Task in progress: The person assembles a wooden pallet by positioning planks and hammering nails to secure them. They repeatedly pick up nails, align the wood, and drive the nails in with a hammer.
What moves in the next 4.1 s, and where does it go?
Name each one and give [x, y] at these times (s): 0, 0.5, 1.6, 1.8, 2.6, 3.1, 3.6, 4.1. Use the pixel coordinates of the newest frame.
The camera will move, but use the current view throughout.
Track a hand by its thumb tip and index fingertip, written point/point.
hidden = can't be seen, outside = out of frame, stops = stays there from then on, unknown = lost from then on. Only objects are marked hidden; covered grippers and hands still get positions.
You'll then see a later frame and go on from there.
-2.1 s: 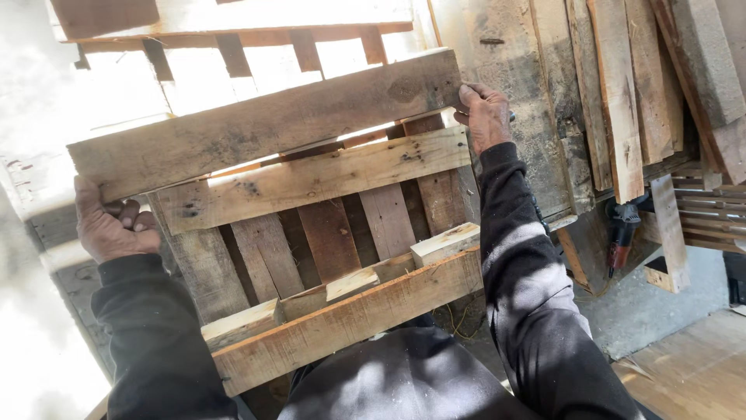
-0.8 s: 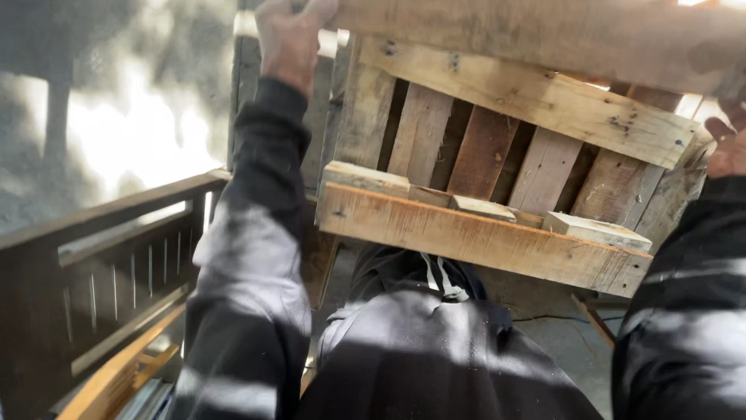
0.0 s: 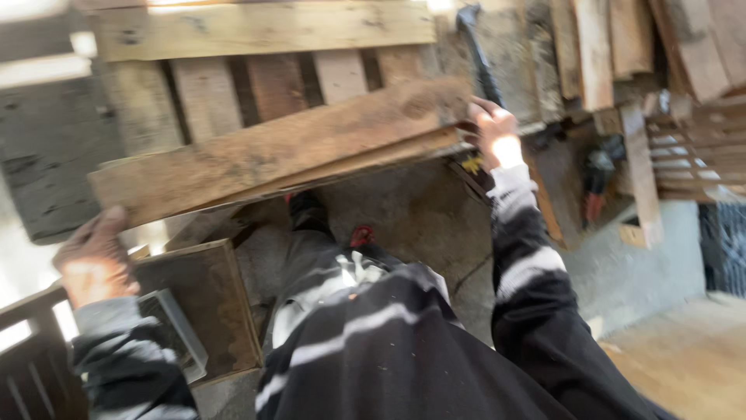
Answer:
brown wooden plank with dark knot: [286, 149] [269, 164] outside outside outside outside stops
left hand: [117, 212]/[115, 212] [85, 221]/[93, 227] outside outside [336, 115]/[331, 109] [346, 111]/[340, 105] [139, 61]/[155, 78] [15, 18]/[1, 13]
right hand: [477, 105]/[469, 95] [455, 134]/[451, 123] [358, 153]/[366, 76] [388, 121]/[412, 52] unknown

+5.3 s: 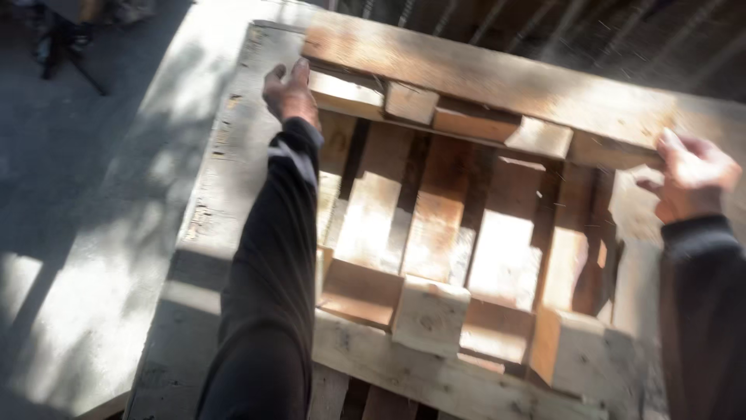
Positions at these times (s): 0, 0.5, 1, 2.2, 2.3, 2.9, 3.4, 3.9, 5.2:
light brown wooden plank: [495, 91] [482, 99] [445, 182] hidden hidden hidden hidden hidden hidden
left hand: [297, 33]/[285, 49] [306, 59]/[303, 63] [293, 144]/[286, 152] outside outside outside outside outside outside
right hand: [660, 129]/[658, 131] [669, 130]/[661, 126] [640, 219]/[639, 214] outside outside outside outside outside outside

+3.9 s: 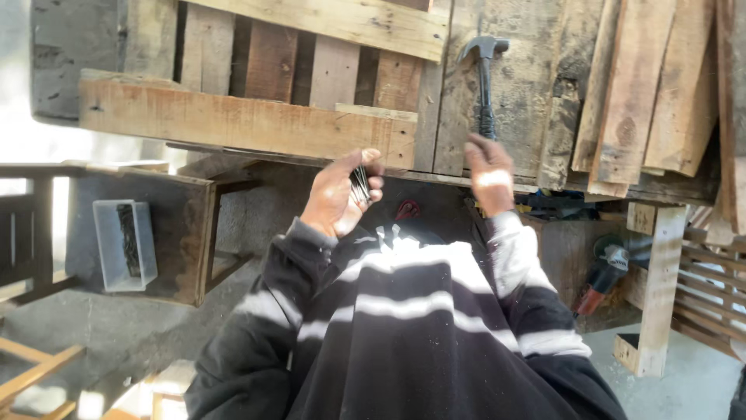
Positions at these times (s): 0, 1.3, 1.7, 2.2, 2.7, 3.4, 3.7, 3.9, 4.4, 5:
claw hammer with black grip: [485, 99] [413, 212] [410, 227] [416, 225] [415, 227] [423, 247] [435, 242] [442, 245] [442, 245] [449, 241]
single steel nail: hidden hidden hidden [359, 147] [408, 154] [414, 157] [416, 163] stops
left hand: [364, 152]/[375, 155] [375, 143]/[370, 157] [364, 146]/[385, 150] [366, 157]/[375, 162] [396, 141]/[402, 136] [414, 165]/[421, 155] [416, 170]/[423, 162] [417, 172]/[425, 164] [423, 174]/[428, 167] [416, 166]/[423, 158]
right hand: [464, 144]/[469, 132] [395, 259]/[395, 261] [385, 258]/[388, 263] [396, 247]/[398, 255] [395, 249]/[398, 256] [404, 278]/[400, 285] [410, 281]/[404, 286] [415, 284]/[409, 281] [416, 282]/[410, 282] [426, 280]/[417, 289]

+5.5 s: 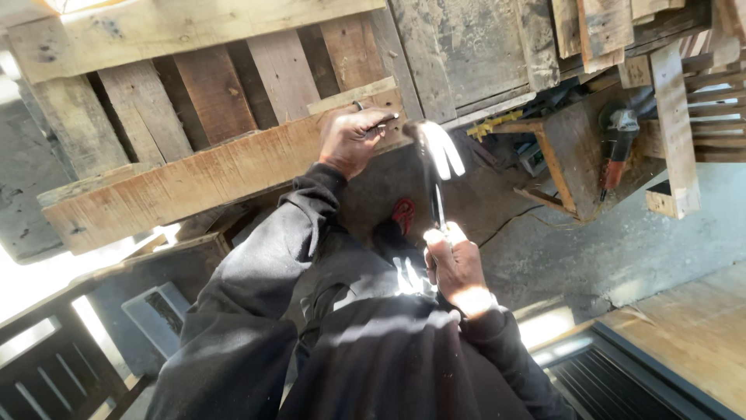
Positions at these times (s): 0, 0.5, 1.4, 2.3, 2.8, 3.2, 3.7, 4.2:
claw hammer with black grip: [436, 198] [457, 191] [424, 195] [424, 198] [424, 199] [444, 206] [444, 210] [433, 207]
left hand: [383, 128]/[391, 114] [390, 127]/[398, 118] [353, 175]/[306, 100] [343, 169]/[310, 138] [334, 160]/[306, 110] [356, 169]/[319, 100] [308, 98]/[313, 94] [314, 107]/[299, 78]
right hand: [432, 235]/[428, 244] [448, 230]/[439, 237] [416, 234]/[412, 241] [426, 232]/[419, 241] [425, 242]/[420, 239] [440, 238]/[433, 243] [439, 245]/[430, 247] [416, 258]/[415, 249]

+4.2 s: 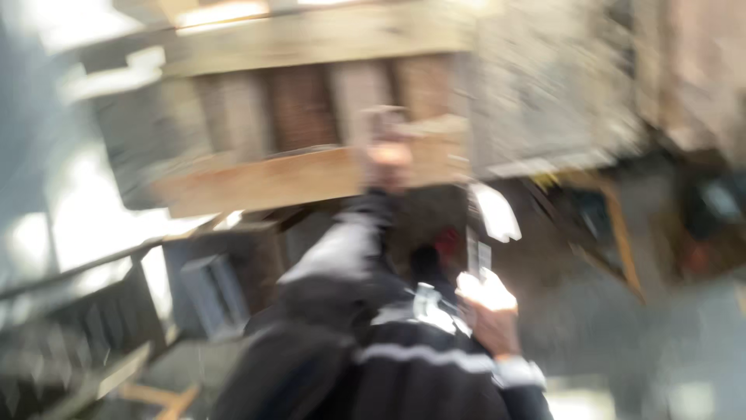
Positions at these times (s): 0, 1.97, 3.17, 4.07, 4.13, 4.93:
claw hammer with black grip: [479, 251] [536, 216] [584, 219] hidden hidden [510, 210]
left hand: [385, 134]/[377, 107] [387, 101]/[393, 99] [386, 106]/[396, 115] [392, 99]/[397, 104] [393, 99]/[397, 104] [380, 96]/[391, 94]
right hand: [451, 298]/[452, 289] [541, 258]/[538, 270] [587, 265]/[569, 274] outside outside [513, 236]/[507, 247]

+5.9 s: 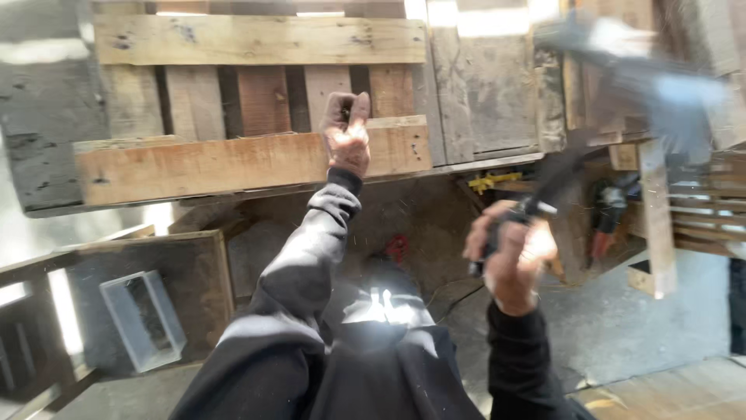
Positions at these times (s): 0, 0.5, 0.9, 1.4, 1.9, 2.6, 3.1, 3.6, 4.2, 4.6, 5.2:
claw hammer with black grip: [557, 175] [450, 219] [418, 238] [425, 235] [417, 228] [536, 281] [518, 238] [433, 203] [429, 216] [575, 352] [658, 377]
bunch of nails: [346, 113] [341, 141] hidden hidden hidden hidden hidden hidden hidden hidden [302, 114]
single steel nail: hidden hidden hidden [370, 136] [373, 142] [381, 147] stops
left hand: [363, 95]/[360, 108] [363, 137]/[362, 130] [370, 139]/[370, 134] [371, 142]/[371, 134] [375, 146]/[376, 140] [322, 90]/[314, 72] [311, 99]/[307, 91] [272, 182]/[240, 148] [305, 147]/[281, 118] [307, 95]/[305, 85] [304, 97]/[298, 93]
right hand: [507, 233]/[485, 221] [426, 259]/[425, 259] [408, 272]/[406, 277] [416, 262]/[413, 272] [409, 257]/[406, 269] [450, 281]/[440, 263] [467, 260]/[454, 248] [428, 233]/[421, 245] [417, 234]/[411, 247] [549, 335]/[493, 301] [589, 311]/[551, 302]

